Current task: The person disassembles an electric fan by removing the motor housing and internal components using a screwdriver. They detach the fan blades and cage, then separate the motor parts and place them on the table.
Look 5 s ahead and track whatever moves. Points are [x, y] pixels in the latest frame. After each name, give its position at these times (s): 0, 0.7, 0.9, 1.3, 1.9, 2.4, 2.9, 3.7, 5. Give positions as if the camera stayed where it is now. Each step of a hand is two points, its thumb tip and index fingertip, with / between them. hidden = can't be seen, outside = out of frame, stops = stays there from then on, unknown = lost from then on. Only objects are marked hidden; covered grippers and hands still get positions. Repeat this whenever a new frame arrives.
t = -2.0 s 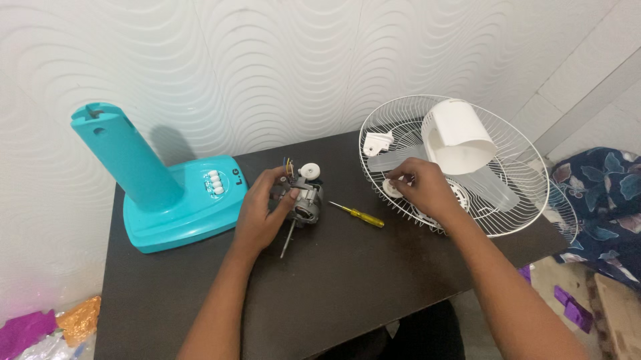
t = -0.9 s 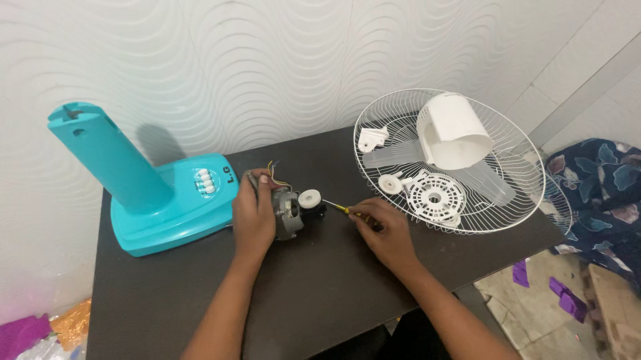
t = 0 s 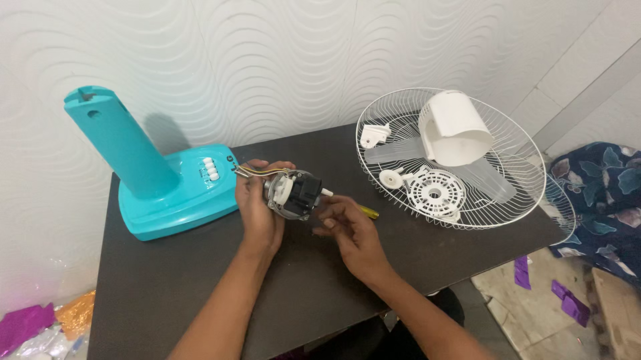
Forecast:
grey metal fan motor with black gearbox: [293, 194] [298, 183] [316, 176] [323, 176] [309, 183] [305, 184] [301, 188] [287, 182] [275, 179]
left hand: [254, 170]/[263, 164] [269, 180]/[273, 162] [299, 200]/[273, 154] [308, 189]/[252, 158] [319, 208]/[300, 158] [318, 210]/[302, 161] [306, 216]/[302, 166] [305, 205]/[279, 160] [299, 194]/[261, 160]
right hand: [327, 221]/[323, 215] [319, 196]/[317, 188] [335, 188]/[333, 181] [341, 188]/[343, 176] [328, 195]/[325, 188] [325, 196]/[323, 187] [322, 202]/[321, 192] [317, 204]/[315, 198] [307, 217]/[298, 193]

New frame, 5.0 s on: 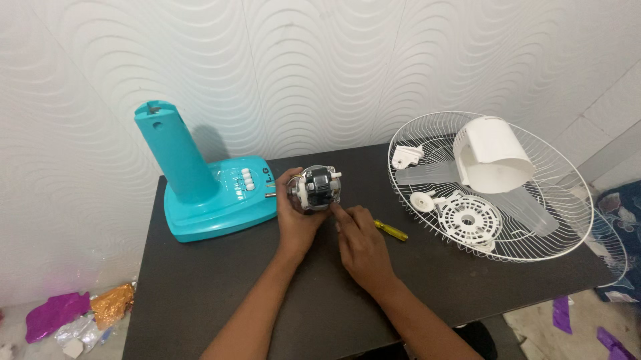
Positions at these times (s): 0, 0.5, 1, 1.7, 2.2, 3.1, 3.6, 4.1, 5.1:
right hand: [342, 228]/[335, 204] [344, 220]/[345, 213] [337, 215]/[339, 207] [338, 209]/[340, 203] [339, 210]/[342, 201] stops

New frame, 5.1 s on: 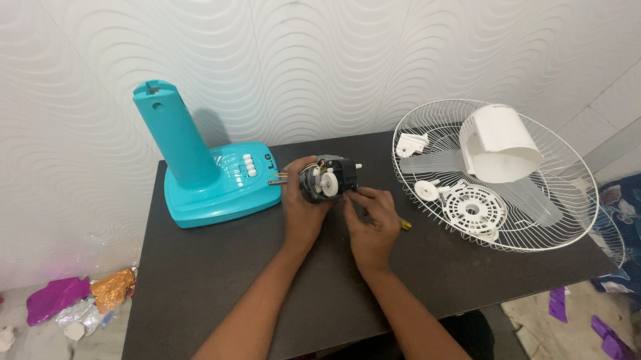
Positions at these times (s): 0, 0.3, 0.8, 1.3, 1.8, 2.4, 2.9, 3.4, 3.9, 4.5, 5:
yellow-handled screwdriver: [404, 224] [404, 224] [404, 224] [380, 217] [370, 204] [359, 197] [359, 196] [359, 196] [365, 202] stops
right hand: [346, 199]/[350, 192] [346, 198]/[351, 192] [339, 207]/[343, 195] [384, 221]/[382, 211] [380, 211]/[378, 199] [369, 207]/[361, 195] [370, 205]/[365, 193] [371, 207]/[365, 194] [367, 212]/[374, 191] [370, 207]/[382, 199] [364, 205]/[384, 199]

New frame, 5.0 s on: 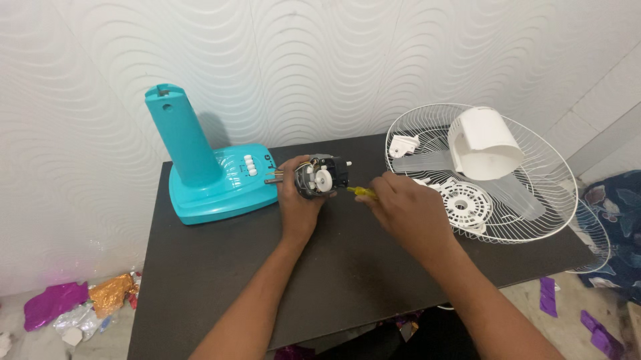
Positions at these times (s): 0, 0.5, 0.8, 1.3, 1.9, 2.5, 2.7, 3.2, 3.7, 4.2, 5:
grey metal fan motor with black gearbox: [319, 176] [320, 176] [321, 177] [319, 177] [321, 178] [320, 177] [319, 178] [321, 179] [320, 178] [320, 177] [337, 187]
yellow-handled screwdriver: [363, 192] [363, 191] [363, 190] [362, 189] [360, 190] [361, 190] [361, 192] [358, 190] [360, 191] [359, 190] [374, 204]
left hand: [336, 191]/[309, 159] [336, 192]/[308, 159] [335, 192]/[308, 159] [336, 193]/[307, 159] [337, 192]/[307, 160] [336, 191]/[307, 159] [335, 193]/[307, 161] [336, 192]/[307, 160] [336, 193]/[308, 161] [336, 192]/[308, 159] [342, 202]/[327, 168]
right hand: [361, 200]/[381, 194] [360, 198]/[386, 195] [366, 198]/[377, 186] [363, 197]/[379, 188] [362, 194]/[384, 193] [367, 196]/[376, 185] [363, 195]/[384, 194] [358, 195]/[371, 184] [359, 198]/[369, 179] [362, 201]/[377, 192] [369, 212]/[382, 199]

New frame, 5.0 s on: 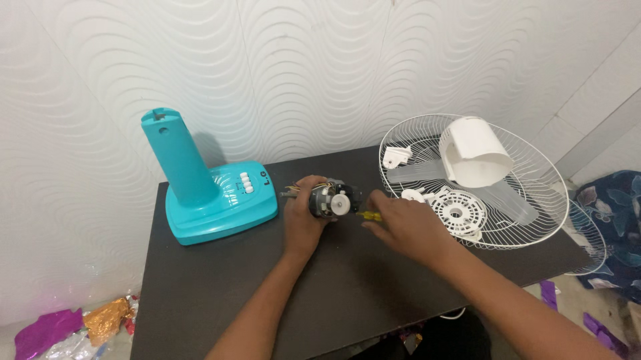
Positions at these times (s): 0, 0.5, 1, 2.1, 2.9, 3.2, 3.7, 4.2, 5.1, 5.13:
grey metal fan motor with black gearbox: [334, 200] [340, 209] [343, 215] [343, 214] [351, 222] [350, 222] [348, 220] [348, 219] [338, 201] [339, 201]
yellow-handled screwdriver: [371, 215] [376, 227] [368, 236] [369, 234] [371, 244] [372, 243] [374, 244] [377, 244] [390, 220] [390, 220]
left hand: [340, 214]/[324, 182] [345, 239]/[334, 189] [350, 244]/[343, 190] [351, 243]/[344, 190] [354, 242]/[356, 198] [352, 253]/[358, 199] [351, 250]/[356, 197] [350, 249]/[356, 196] [351, 226]/[335, 180] [351, 226]/[335, 181]
right hand: [366, 224]/[378, 210] [373, 234]/[379, 222] [372, 247]/[375, 233] [374, 235]/[375, 250] [376, 258]/[377, 244] [380, 257]/[379, 241] [378, 256]/[377, 243] [375, 245]/[373, 245] [387, 225]/[396, 215] [386, 226]/[396, 218]

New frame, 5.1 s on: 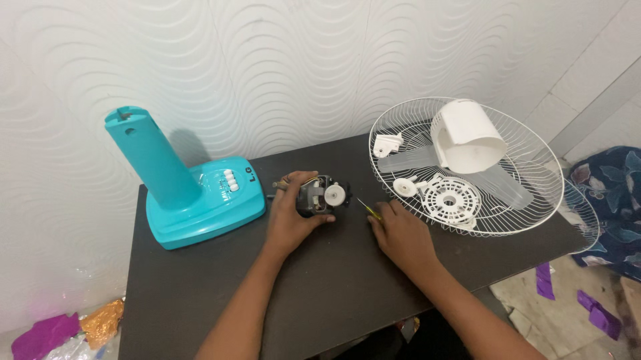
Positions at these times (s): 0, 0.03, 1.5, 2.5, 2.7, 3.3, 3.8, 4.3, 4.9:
grey metal fan motor with black gearbox: [319, 196] [320, 196] [318, 198] [317, 197] [318, 199] [318, 198] [317, 198] [311, 194] [305, 190]
yellow-handled screwdriver: [374, 213] [374, 214] [374, 227] [374, 227] [374, 227] [374, 227] [374, 227] [374, 227] hidden
small round white plastic knob: [405, 187] [405, 187] [413, 186] hidden hidden hidden hidden [424, 196] [424, 196]
left hand: [334, 222]/[315, 175] [334, 221]/[315, 175] [332, 222]/[313, 176] [330, 223]/[311, 176] [331, 223]/[311, 176] [331, 222]/[311, 175] [331, 223]/[311, 176] [328, 217]/[302, 171] [325, 210]/[292, 170]
right hand: [371, 218]/[381, 207] [371, 220]/[381, 211] [415, 200]/[401, 181] [398, 188]/[394, 187] [398, 183]/[397, 183] [402, 186]/[397, 184] [399, 186]/[397, 181] [360, 207]/[366, 201] [324, 209]/[327, 200]

